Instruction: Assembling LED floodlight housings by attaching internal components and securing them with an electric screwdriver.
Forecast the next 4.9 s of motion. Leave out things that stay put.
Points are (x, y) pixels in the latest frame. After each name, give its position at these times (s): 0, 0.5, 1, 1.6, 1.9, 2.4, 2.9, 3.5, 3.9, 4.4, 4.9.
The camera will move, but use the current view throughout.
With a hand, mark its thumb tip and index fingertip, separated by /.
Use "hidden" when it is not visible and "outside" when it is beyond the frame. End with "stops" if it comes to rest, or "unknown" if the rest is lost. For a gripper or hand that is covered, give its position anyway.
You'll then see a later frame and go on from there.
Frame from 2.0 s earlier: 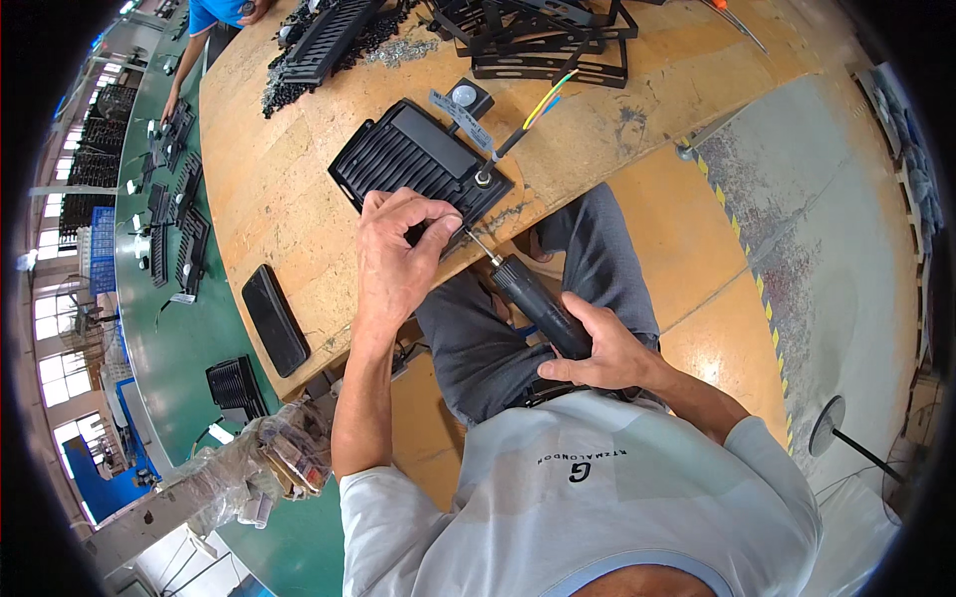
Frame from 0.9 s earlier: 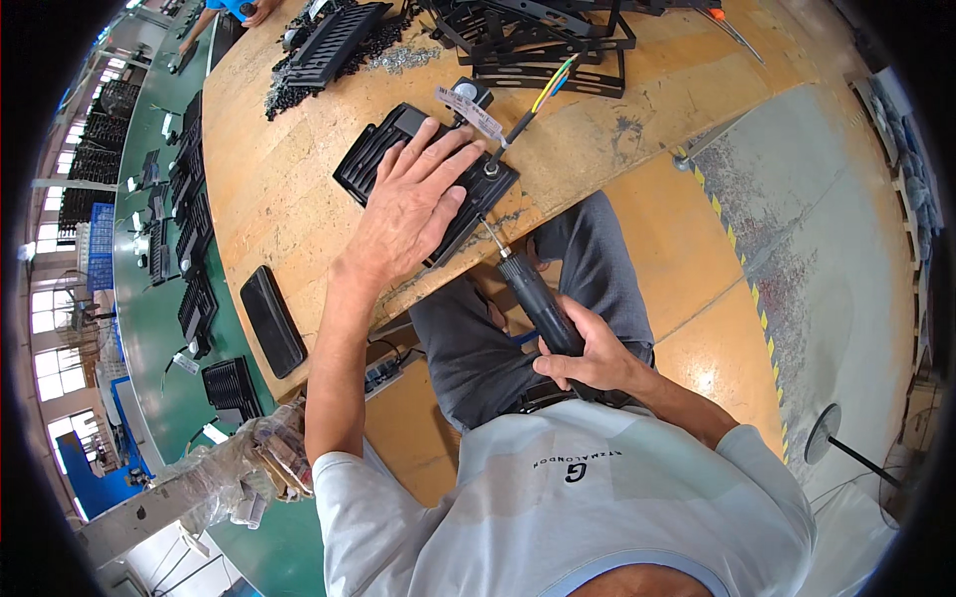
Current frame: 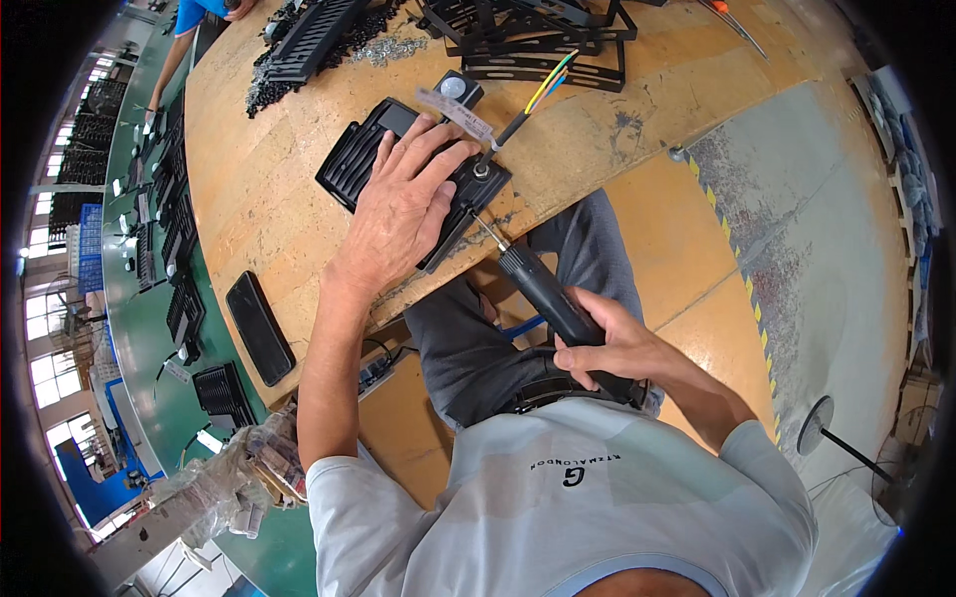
black electric screwdriver: (551, 300) (567, 297) (568, 292) (602, 311) (539, 350) (497, 390) (491, 403) (519, 385) (494, 407) (486, 413) (502, 400)
black floodlight with sensor: (411, 176) (411, 175) (410, 173) (360, 236) (355, 583) (379, 583) outside hidden hidden hidden hidden
black floodlight with sensor: (220, 393) (220, 393) (220, 393) (220, 393) (220, 393) (220, 393) (220, 393) (220, 393) (229, 418) outside hidden
left hand: (442, 186)/(472, 147) (445, 188)/(476, 149) (448, 191)/(476, 150) (444, 218)/(434, 202) (289, 582)/(292, 557) (363, 552)/(363, 557) outside (248, 445)/(223, 444) (238, 390)/(220, 385) outside (400, 549)/(391, 550)
right hand: (555, 360)/(543, 315) (573, 351)/(563, 319) (574, 350)/(557, 307) (616, 366)/(602, 317) (574, 383)/(539, 351) (541, 403)/(512, 386) (530, 412)/(505, 398) (547, 422)/(527, 377) (522, 439)/(505, 400) (515, 425)/(500, 407) (529, 426)/(510, 389)

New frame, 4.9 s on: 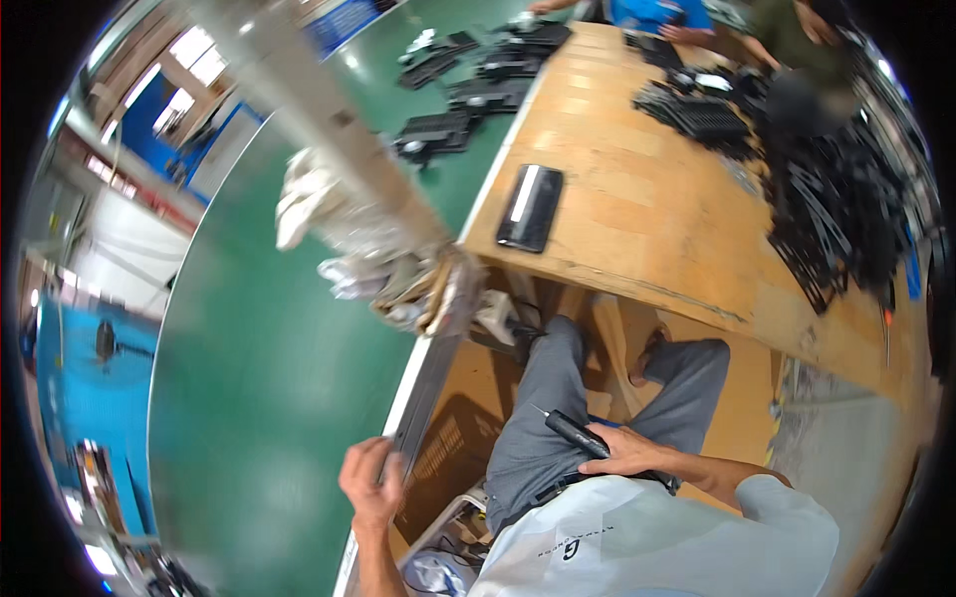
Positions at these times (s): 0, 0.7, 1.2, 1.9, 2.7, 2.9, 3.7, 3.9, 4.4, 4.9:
black electric screwdriver: (580, 436) (614, 423) (622, 413) (628, 422) (653, 427) (651, 427) (658, 428) (655, 425) (649, 422) (657, 426)
black floodlight with sensor: (490, 94) (490, 94) (497, 93) (675, 125) (728, 260) (728, 260) (728, 260) (728, 260) (734, 254) (736, 254)
black U-shaped metal bracket: hidden hidden hidden hidden hidden hidden (768, 291) (762, 246) (755, 261) (753, 271)
left hand: (385, 452)/(380, 443) (516, 127)/(496, 114) (491, 119)/(477, 98) (646, 106)/(643, 93) (743, 225)/(761, 211) (816, 263)/(831, 263) (785, 265)/(793, 272) (749, 274)/(750, 275) (742, 287)/(748, 284) (720, 321)/(751, 313)
right hand: (583, 469)/(587, 436) (611, 457)/(612, 428) (615, 441)/(620, 418) (618, 449)/(625, 434) (640, 454)/(646, 442) (639, 456)/(645, 442) (643, 450)/(654, 438) stops

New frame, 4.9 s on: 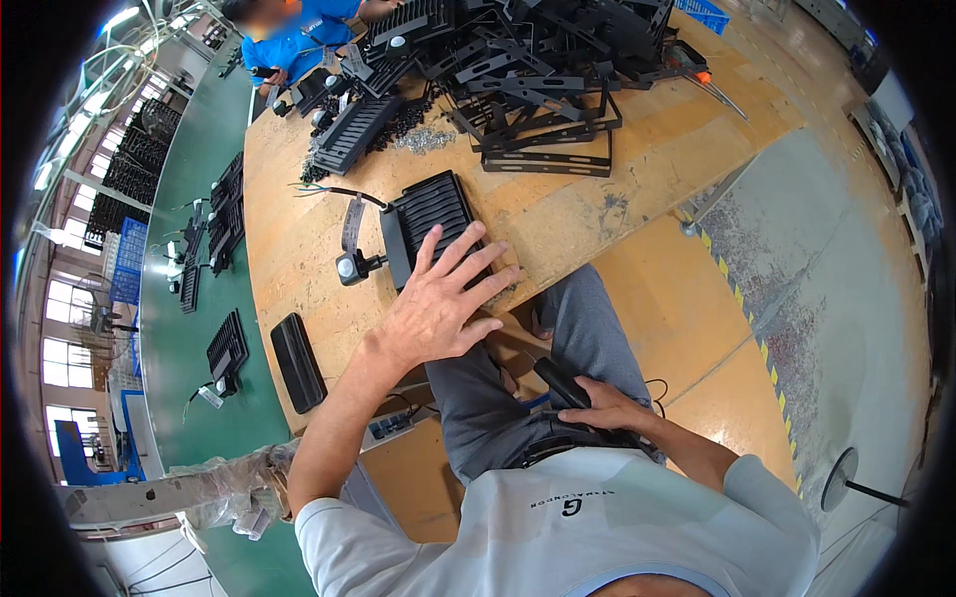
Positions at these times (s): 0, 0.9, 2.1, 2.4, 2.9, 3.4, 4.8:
black electric screwdriver: (565, 385) (557, 387) (564, 378) (582, 381) (549, 365) (547, 389) (553, 349)
black floodlight with sensor: (441, 239) (432, 256) stops
left hand: (485, 306)/(504, 270) (403, 144)/(404, 138) (399, 120)/(399, 112) (387, 124)/(394, 108) (461, 287)/(467, 275) (464, 322)/(472, 309) (410, 170)/(409, 163)
right hand: (561, 415)/(571, 390) (556, 421)/(566, 398) (557, 408)/(570, 388) (583, 419)/(585, 395) (549, 432)/(548, 367) (553, 449)/(537, 390) (543, 414)/(548, 348)

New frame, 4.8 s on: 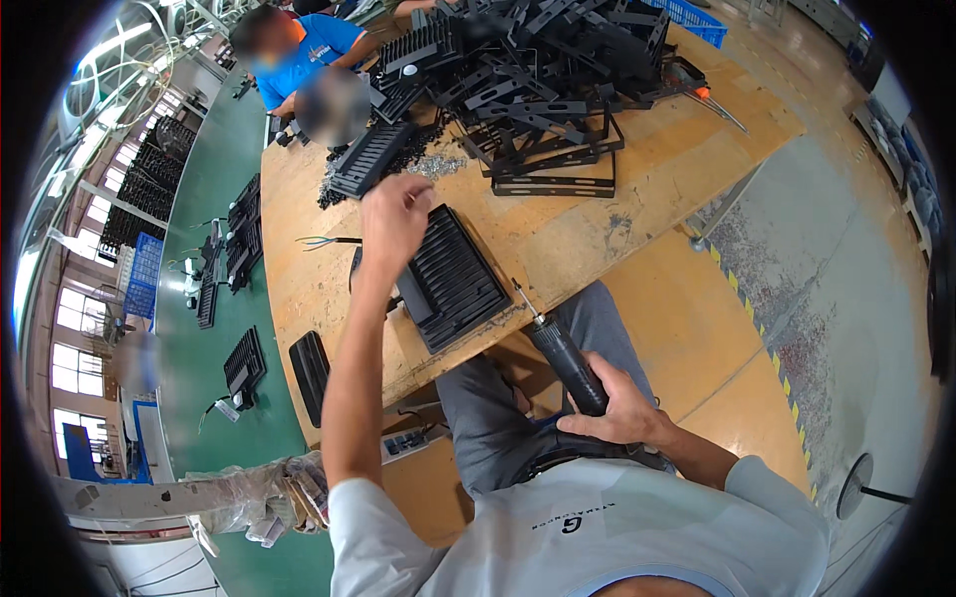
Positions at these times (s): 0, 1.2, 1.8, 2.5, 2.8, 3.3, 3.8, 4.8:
black electric screwdriver: (568, 364) (578, 385) (585, 390) (580, 393) (575, 390) (568, 386) stops
black floodlight with sensor: (448, 279) (448, 279) (463, 280) (476, 269) stops
black U-shaped metal bracket: (481, 251) hidden (488, 253) (502, 238) (502, 239) (505, 237) (511, 230) (511, 230)
left hand: (429, 193)/(428, 186) (435, 167)/(425, 161) (441, 222)/(443, 218) (481, 295)/(482, 291) (489, 301)/(487, 294) (491, 306)/(489, 302) (491, 309)/(492, 308) (499, 320)/(498, 314)
right hand: (558, 427)/(563, 364) (568, 438)/(581, 398) (574, 446)/(578, 391) (577, 447)/(574, 401) (574, 444)/(572, 399) (569, 441)/(569, 402) (567, 439)/(568, 401) (565, 439)/(573, 391)

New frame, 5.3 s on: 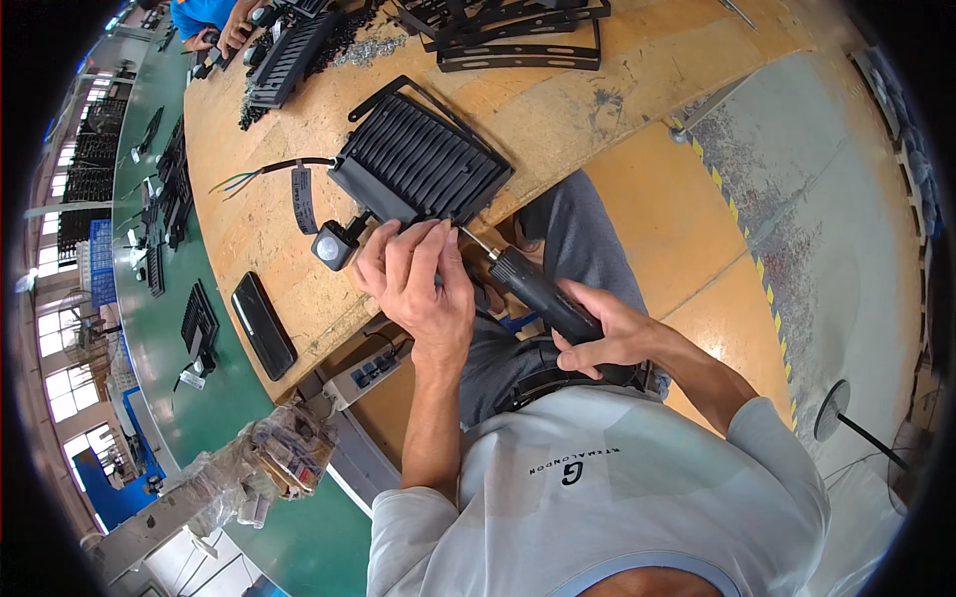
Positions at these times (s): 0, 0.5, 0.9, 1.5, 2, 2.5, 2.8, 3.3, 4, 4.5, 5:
black electric screwdriver: (545, 297) (544, 298) (543, 299) (542, 297) (553, 297) (554, 296) (552, 292) (601, 304) (569, 320) (559, 339) (561, 324)
black floodlight with sensor: (420, 161) (418, 161) (417, 160) (411, 158) (409, 161) (409, 160) (407, 156) (395, 171) (391, 186) (387, 162) (387, 162)
black U-shaped metal bracket: (457, 118) (454, 123) (455, 120) (448, 116) (443, 115) (441, 115) (435, 113) (440, 139) (349, 233) (331, 198) (331, 198)
left hand: (448, 234)/(444, 227) (450, 234)/(445, 227) (449, 232)/(445, 226) (435, 233)/(435, 205) (440, 237)/(444, 214) (442, 241)/(447, 219) (439, 237)/(447, 214) (373, 249)/(379, 230) (360, 251)/(378, 179) (370, 210)/(343, 138) (307, 81)/(287, 66)
right hand: (561, 365)/(542, 320) (553, 369)/(550, 323) (546, 369)/(540, 317) (548, 364)/(538, 312) (562, 364)/(548, 321) (563, 363)/(551, 320) (558, 358)/(541, 309) (596, 373)/(600, 306) (578, 374)/(563, 328) (583, 395)/(558, 351) (568, 371)/(561, 338)

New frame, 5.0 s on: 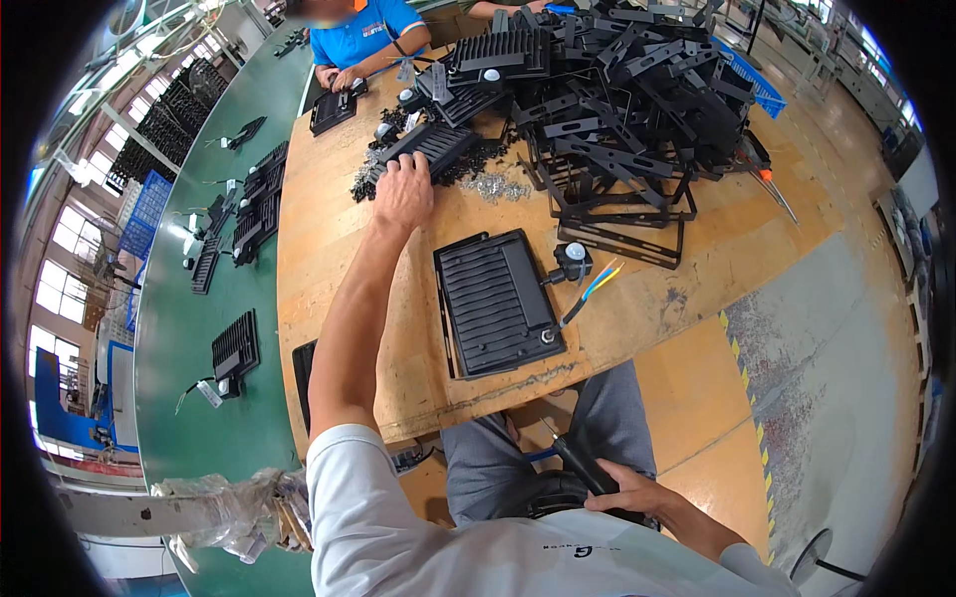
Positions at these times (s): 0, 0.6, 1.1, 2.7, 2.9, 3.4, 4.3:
black electric screwdriver: (586, 466) (583, 461) (584, 460) (582, 448) (577, 450) (590, 444) (596, 439)
black floodlight with sensor: (430, 149) (424, 131) (364, 129) (487, 62) stops
black floodlight with sensor: (468, 99) (468, 99) (468, 99) (460, 148) (441, 122) outside (517, 43)
left hand: (427, 183)/(414, 159) (386, 149)/(393, 130) (326, 144)/(335, 123) (398, 123)/(391, 126) (382, 87)/(372, 103) outside (418, 22)/(404, 15)
right hand: (584, 505)/(580, 477) (581, 497)/(581, 474) (581, 498)/(581, 478) (575, 478)/(574, 455) (573, 480)/(569, 463) (582, 474)/(579, 461) (590, 471)/(591, 454)

